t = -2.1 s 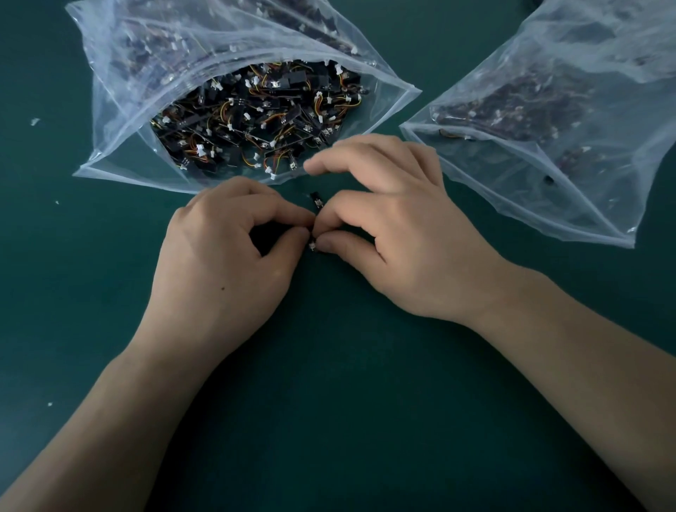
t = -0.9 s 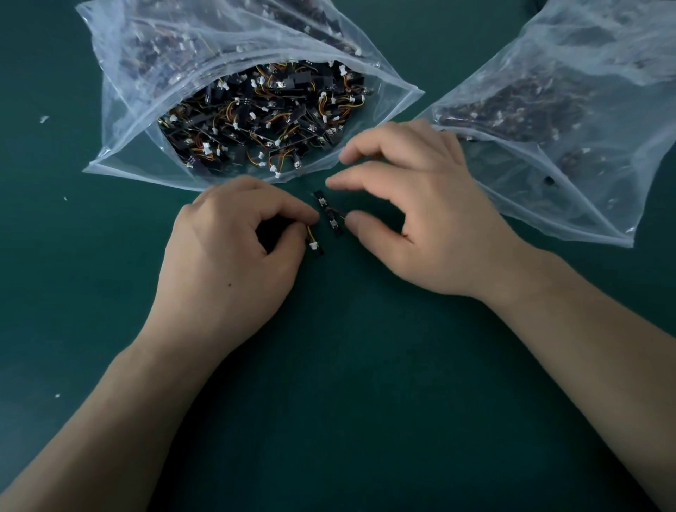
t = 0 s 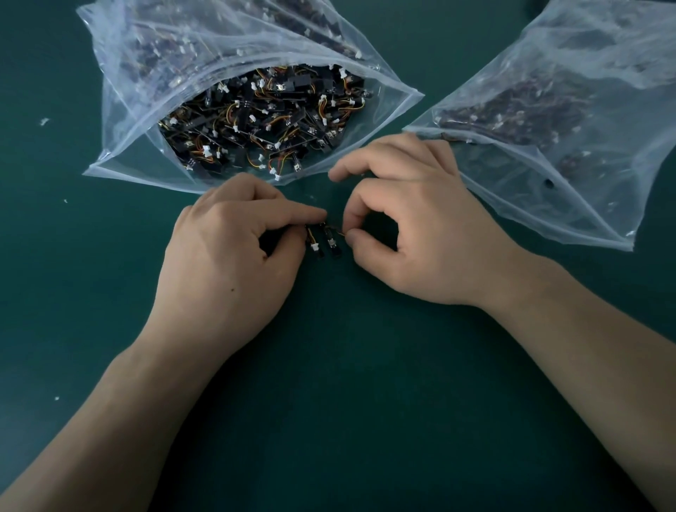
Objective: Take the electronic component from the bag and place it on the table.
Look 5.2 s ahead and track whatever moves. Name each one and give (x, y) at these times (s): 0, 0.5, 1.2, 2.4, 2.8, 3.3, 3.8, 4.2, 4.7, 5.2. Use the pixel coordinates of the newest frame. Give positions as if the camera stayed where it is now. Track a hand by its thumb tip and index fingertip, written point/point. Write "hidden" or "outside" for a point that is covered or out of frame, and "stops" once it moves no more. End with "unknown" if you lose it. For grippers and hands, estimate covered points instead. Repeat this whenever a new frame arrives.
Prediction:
black circuit strip with orange wires: hidden hidden (378, 196) (361, 213) (361, 213) (358, 219) (353, 225) stops
left hand: (296, 226)/(324, 207) (299, 229)/(330, 209) (298, 222)/(324, 209) (313, 239)/(319, 191) (323, 258)/(324, 199) (343, 255)/(317, 194) (338, 250)/(330, 209) (335, 255)/(319, 189) (306, 180)/(308, 157) (271, 160)/(284, 189)
right hand: (352, 231)/(355, 235) (336, 237)/(340, 239) (384, 198)/(366, 187) (383, 223)/(342, 202) (379, 229)/(338, 184) (366, 234)/(340, 195) (358, 242)/(341, 200) (358, 242)/(343, 200) (349, 228)/(343, 201) (350, 226)/(343, 200)

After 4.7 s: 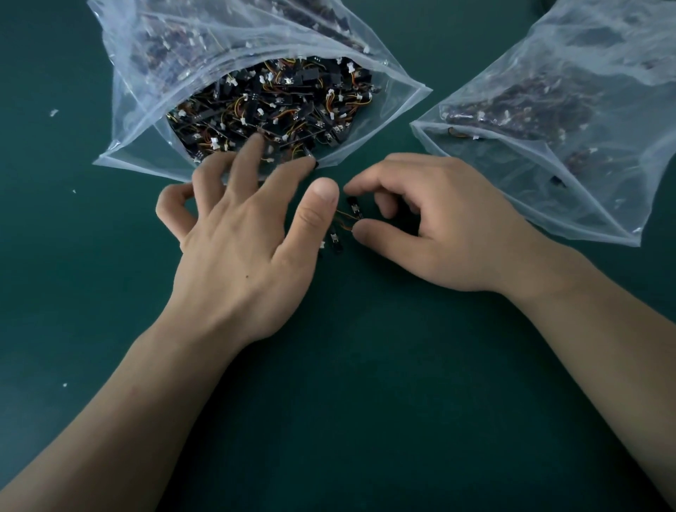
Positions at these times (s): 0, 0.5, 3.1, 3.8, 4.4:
black circuit strip with orange wires: hidden hidden (395, 170) (392, 186) (390, 210)
black circuit strip with orange wires: hidden hidden (254, 121) (264, 193) (270, 235)
left hand: (314, 171)/(315, 150) (279, 150)/(291, 181) (246, 163)/(267, 137) (258, 202)/(269, 216) (243, 212)/(266, 193)
right hand: (355, 221)/(348, 195) (356, 219)/(349, 194) (419, 154)/(379, 151) (397, 177)/(377, 175) (419, 173)/(389, 166)

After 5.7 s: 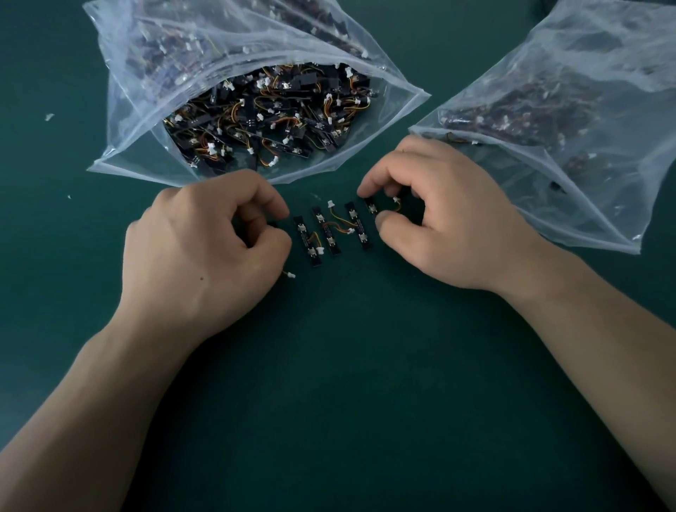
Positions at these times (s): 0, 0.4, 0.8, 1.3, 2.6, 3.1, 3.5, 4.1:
black circuit strip with orange wires: (279, 238) (282, 240) (284, 242) hidden hidden hidden hidden (287, 256)
left hand: (266, 228)/(279, 206) (269, 221)/(283, 212) (254, 223)/(277, 219) (275, 221)/(285, 219) stops
right hand: (383, 214)/(362, 196) (374, 211)/(362, 195) (374, 208)/(363, 185) (378, 207)/(365, 194) (327, 255)/(318, 200) (334, 249)/(333, 199) (351, 250)/(341, 178) (361, 246)/(356, 203)

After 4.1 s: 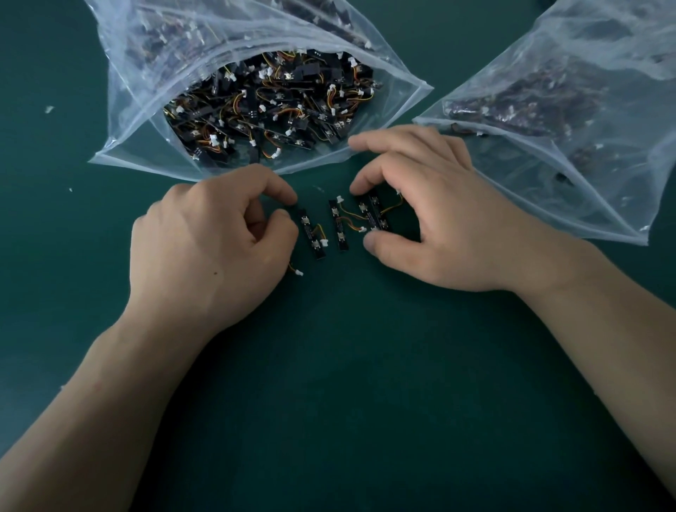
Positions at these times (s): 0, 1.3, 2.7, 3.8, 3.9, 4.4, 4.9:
left hand: (273, 212)/(282, 196) (275, 209)/(284, 195) (270, 221)/(287, 203) (274, 222)/(291, 205) (285, 221)/(293, 201) (309, 214)/(293, 207) (291, 227)/(315, 196)
right hand: (364, 238)/(359, 195) (372, 235)/(346, 191) (388, 222)/(353, 181) stops

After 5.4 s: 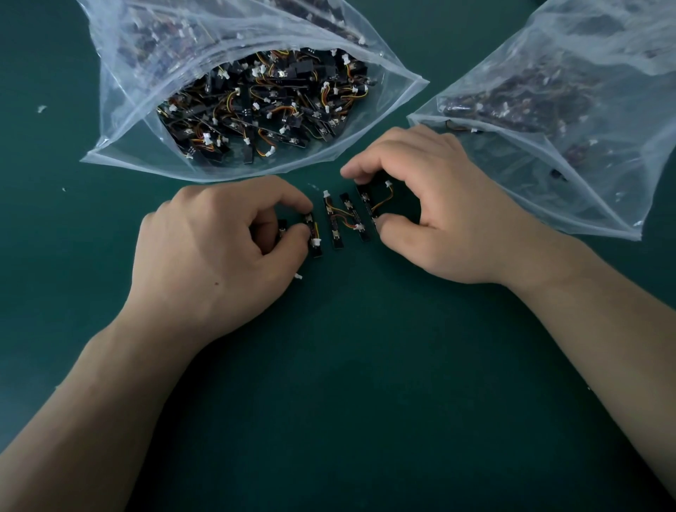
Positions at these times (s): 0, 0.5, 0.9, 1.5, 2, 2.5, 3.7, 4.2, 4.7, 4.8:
left hand: (297, 225)/(303, 202) (282, 225)/(297, 203) (273, 203)/(288, 197) (283, 204)/(292, 188) (262, 210)/(289, 205) (285, 211)/(294, 205) (257, 209)/(286, 203) (258, 202)/(291, 202) (284, 228)/(294, 206) (284, 227)/(295, 207)

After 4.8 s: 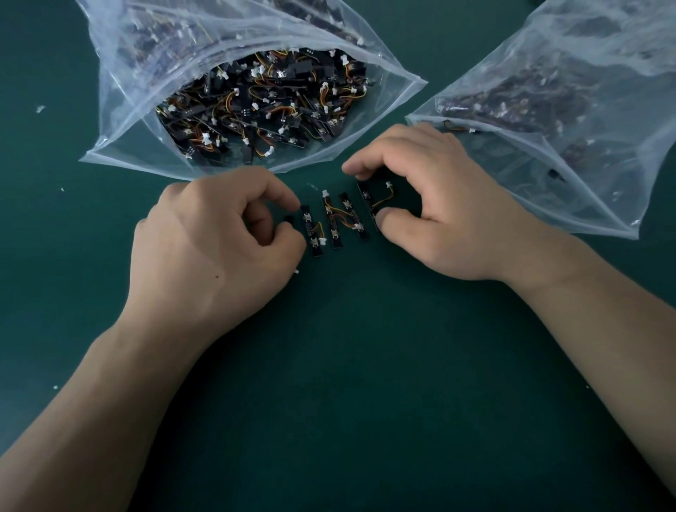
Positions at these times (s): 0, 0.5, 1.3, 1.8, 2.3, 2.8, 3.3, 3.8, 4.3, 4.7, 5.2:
clear zip bag full of components: (250, 76) (250, 76) (250, 76) (243, 57) (245, 62) stops
left hand: (282, 226)/(293, 206) (284, 221)/(291, 207) (251, 192)/(276, 182) (253, 169)/(237, 149) (243, 163)/(210, 111) (254, 171)/(215, 132) (252, 181)/(227, 142) (207, 170)/(200, 125) (242, 178)/(214, 128) (227, 176)/(221, 126) (218, 185)/(243, 134)
right hand: (384, 213)/(347, 175) (382, 213)/(346, 175) (380, 185)/(350, 169) (382, 168)/(355, 159) (381, 173)/(353, 161) (378, 170)/(352, 160) (377, 174)/(353, 164) (371, 175)/(352, 165) (367, 176)/(350, 165) (367, 175)/(351, 167) (366, 175)/(350, 171)

